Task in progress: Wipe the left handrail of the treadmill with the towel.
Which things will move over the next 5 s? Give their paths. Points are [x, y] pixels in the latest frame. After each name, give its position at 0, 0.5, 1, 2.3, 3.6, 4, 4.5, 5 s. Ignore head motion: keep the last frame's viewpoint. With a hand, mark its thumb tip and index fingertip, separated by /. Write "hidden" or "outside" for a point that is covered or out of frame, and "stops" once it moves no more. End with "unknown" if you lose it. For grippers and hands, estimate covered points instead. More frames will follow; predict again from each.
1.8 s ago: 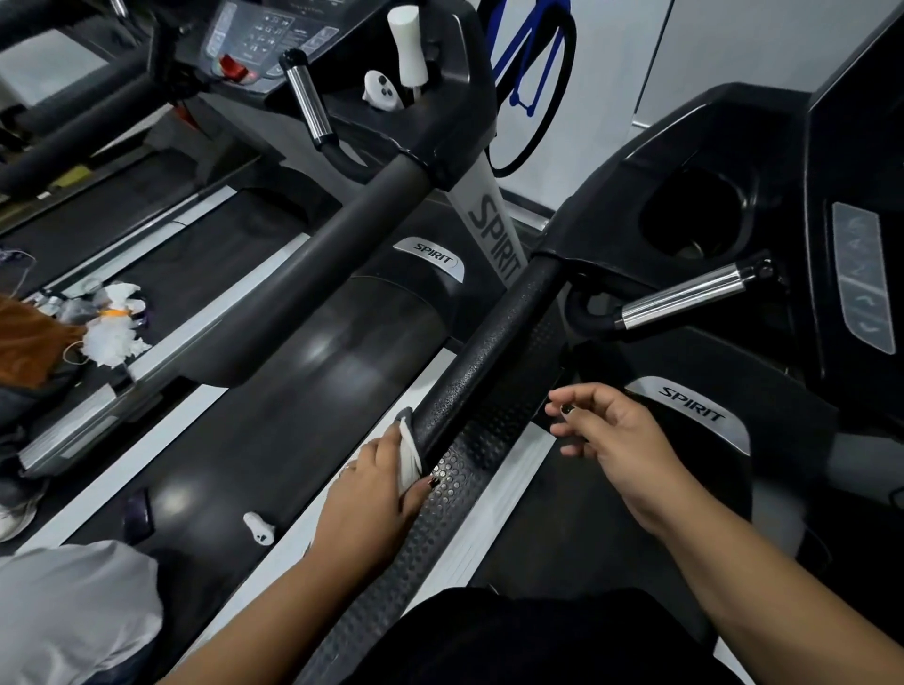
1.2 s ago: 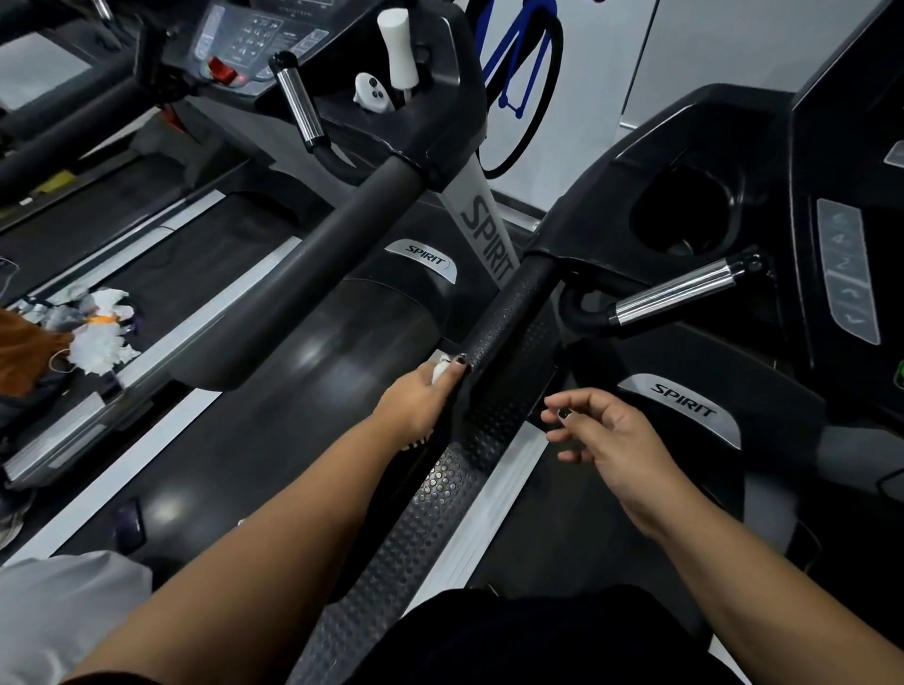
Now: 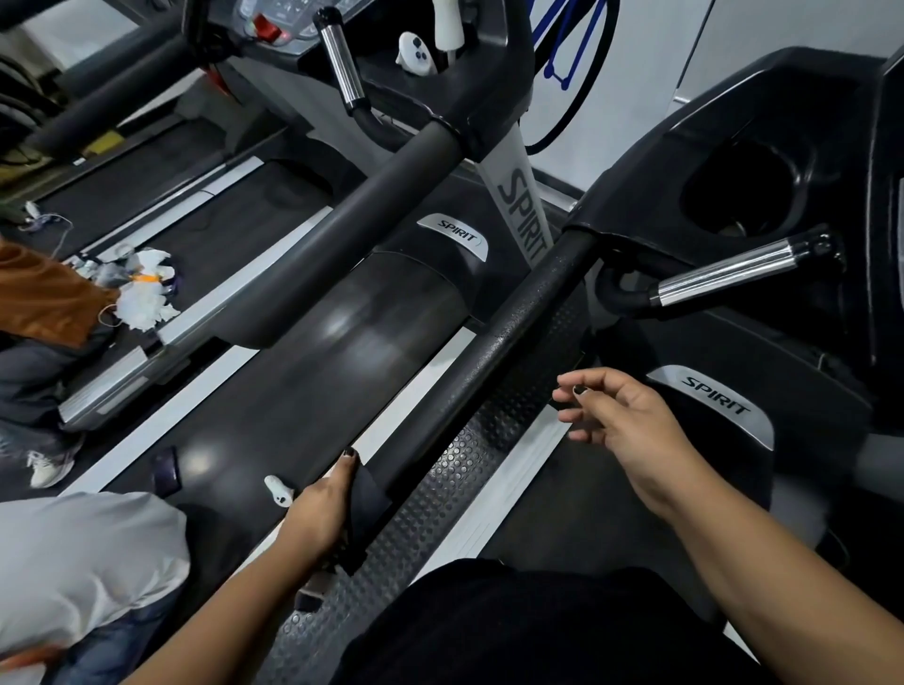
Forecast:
black and white striped towel: [359, 511] [350, 524] [362, 474] [426, 463] [411, 451] [412, 461] [471, 378] [404, 436]
left hand: [350, 454]/[354, 472] [362, 459]/[370, 521] [374, 451]/[364, 483] [431, 513]/[413, 409] [430, 490]/[398, 418] [387, 523]/[417, 436] [488, 401]/[467, 340] [443, 386]/[449, 433]
right hand: [579, 392]/[559, 382] [568, 391]/[549, 384] [548, 382]/[527, 379] [594, 394]/[571, 387] [694, 439]/[669, 427] [727, 425]/[700, 412] [638, 433]/[612, 420] [633, 454]/[604, 442]

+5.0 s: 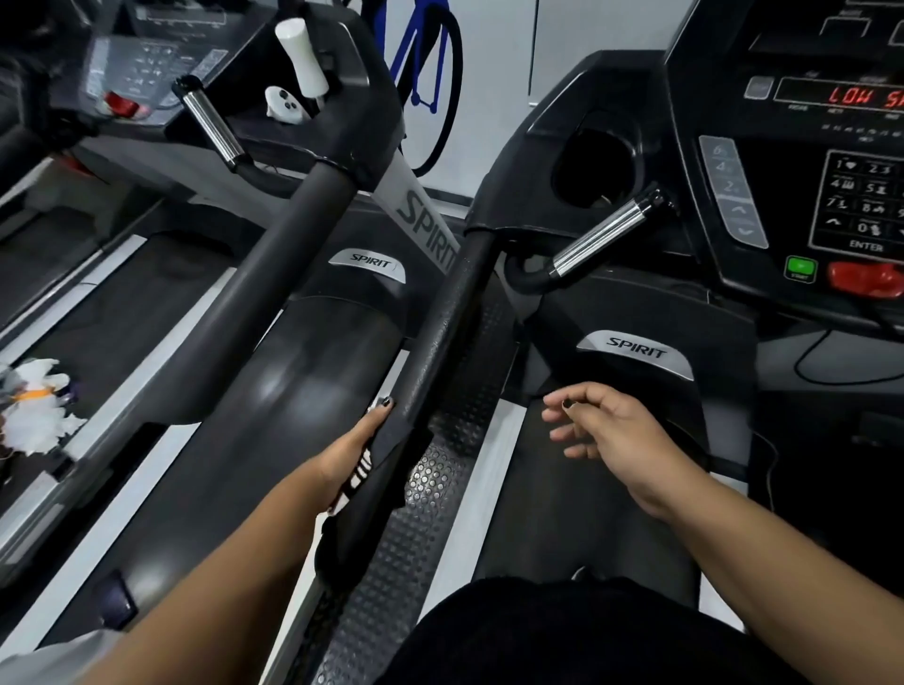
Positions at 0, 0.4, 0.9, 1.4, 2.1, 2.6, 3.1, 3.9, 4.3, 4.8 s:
black and white striped towel: [370, 459] [359, 480] [390, 488] [392, 462] [388, 533] [384, 519] [444, 341] [420, 381] [431, 322] [429, 342]
left hand: [395, 400]/[412, 444] [387, 457]/[365, 470] [359, 463]/[372, 429] [338, 436]/[344, 431] [320, 421]/[330, 421] [332, 426]/[340, 424] [341, 422]/[349, 419] [330, 395]/[335, 388] [337, 386]/[343, 380] [405, 347]/[407, 322]
right hand: [571, 405]/[546, 403] [573, 400]/[548, 398] [432, 480]/[420, 492] [413, 410]/[397, 422] [397, 462]/[369, 503] [392, 475]/[360, 504] [444, 299]/[450, 338] [377, 439]/[373, 411] [387, 372]/[402, 354] [462, 386]/[439, 362]

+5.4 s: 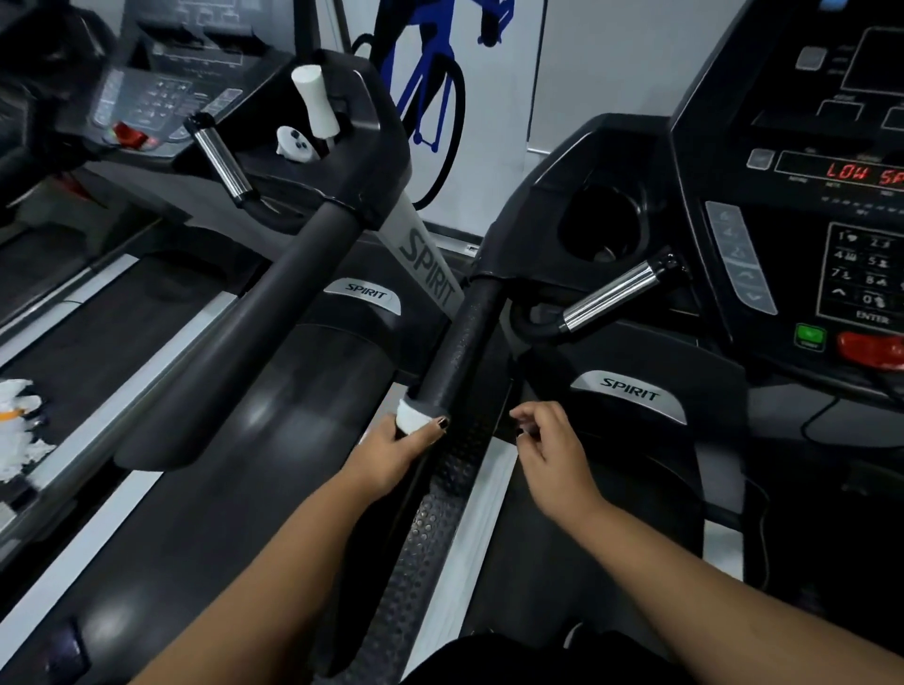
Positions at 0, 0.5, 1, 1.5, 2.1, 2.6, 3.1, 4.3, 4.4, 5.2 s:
black and white striped towel: [412, 419] [425, 442] [474, 312] [481, 287] [454, 334] [461, 378] [499, 304] [501, 321] [500, 330] [484, 322]
left hand: [453, 418]/[431, 429] [426, 476]/[398, 410] [495, 338]/[456, 297] [507, 297]/[464, 289] [459, 315]/[462, 363] [475, 427]/[439, 362] [499, 325]/[484, 267] [509, 347]/[485, 289] [492, 362]/[490, 299] [488, 275]/[463, 285]
right hand: [523, 434]/[508, 417] [531, 419]/[519, 401] [559, 400]/[548, 392] [585, 384]/[572, 383] [620, 399]/[608, 400] [602, 378]/[592, 382] [597, 386]/[587, 389] [600, 379]/[591, 389] [596, 380]/[585, 390] [517, 411]/[501, 385]

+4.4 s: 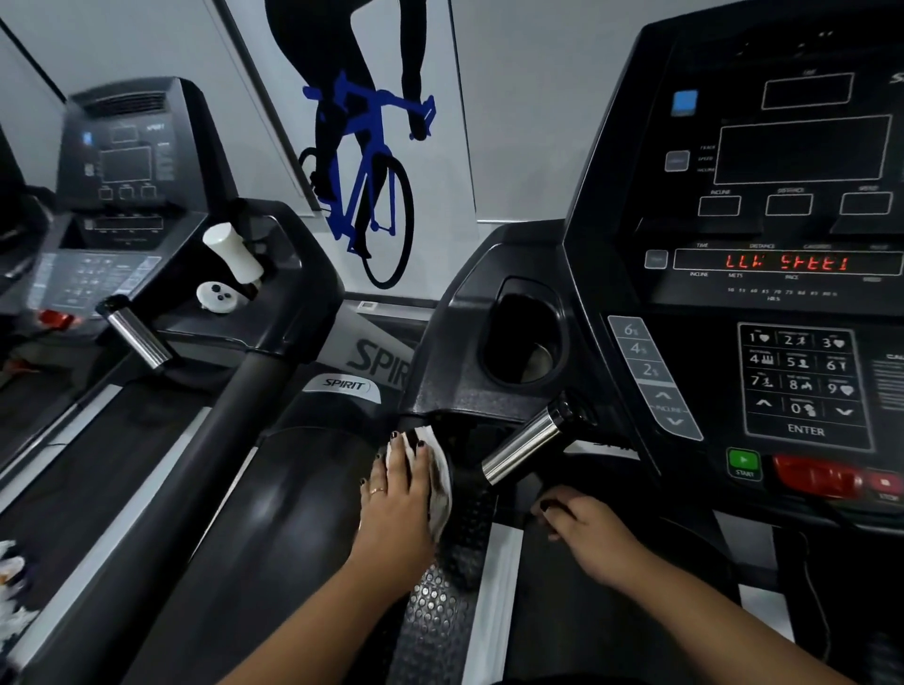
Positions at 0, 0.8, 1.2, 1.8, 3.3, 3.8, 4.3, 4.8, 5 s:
black and white striped towel: [432, 473] [416, 464] [412, 451] [430, 436] [421, 451] [388, 524] [366, 485] [381, 479] [406, 460]
left hand: [430, 510]/[416, 441] [408, 419]/[394, 422] [386, 453]/[392, 476] [231, 417]/[216, 398] [253, 427]/[213, 411] [254, 426]/[213, 410] [253, 432]/[214, 411] [376, 496]/[380, 485] [416, 471]/[382, 450]
right hand: [544, 513]/[536, 524] [451, 585]/[438, 544] [397, 468]/[419, 469] [424, 427]/[406, 453] [404, 455]/[422, 455] [372, 548]/[408, 482] [342, 504]/[375, 462] [394, 477]/[373, 453] [419, 441]/[395, 425]

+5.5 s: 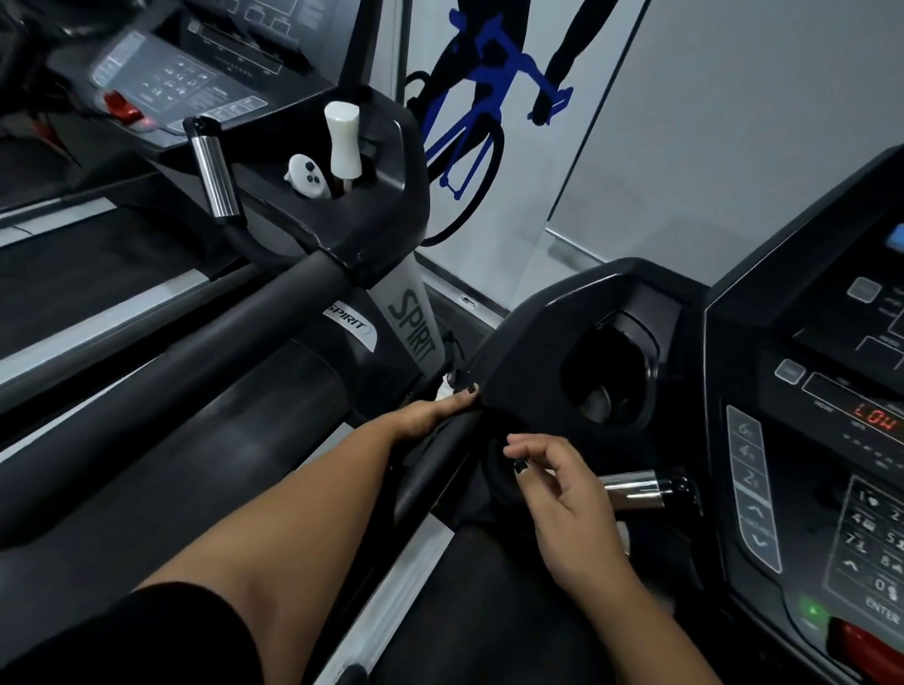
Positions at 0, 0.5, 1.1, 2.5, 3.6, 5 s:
black and white striped towel: [451, 388] [418, 442] [430, 418] [436, 464] [399, 514] outside
left hand: [484, 394]/[477, 429] [430, 452]/[414, 462] [500, 411]/[483, 360] [444, 493]/[431, 426] [398, 526]/[399, 525] outside
right hand: [519, 468]/[502, 456] [526, 438]/[506, 426] [557, 446]/[540, 431] [533, 551]/[522, 550] [683, 610]/[678, 609] outside

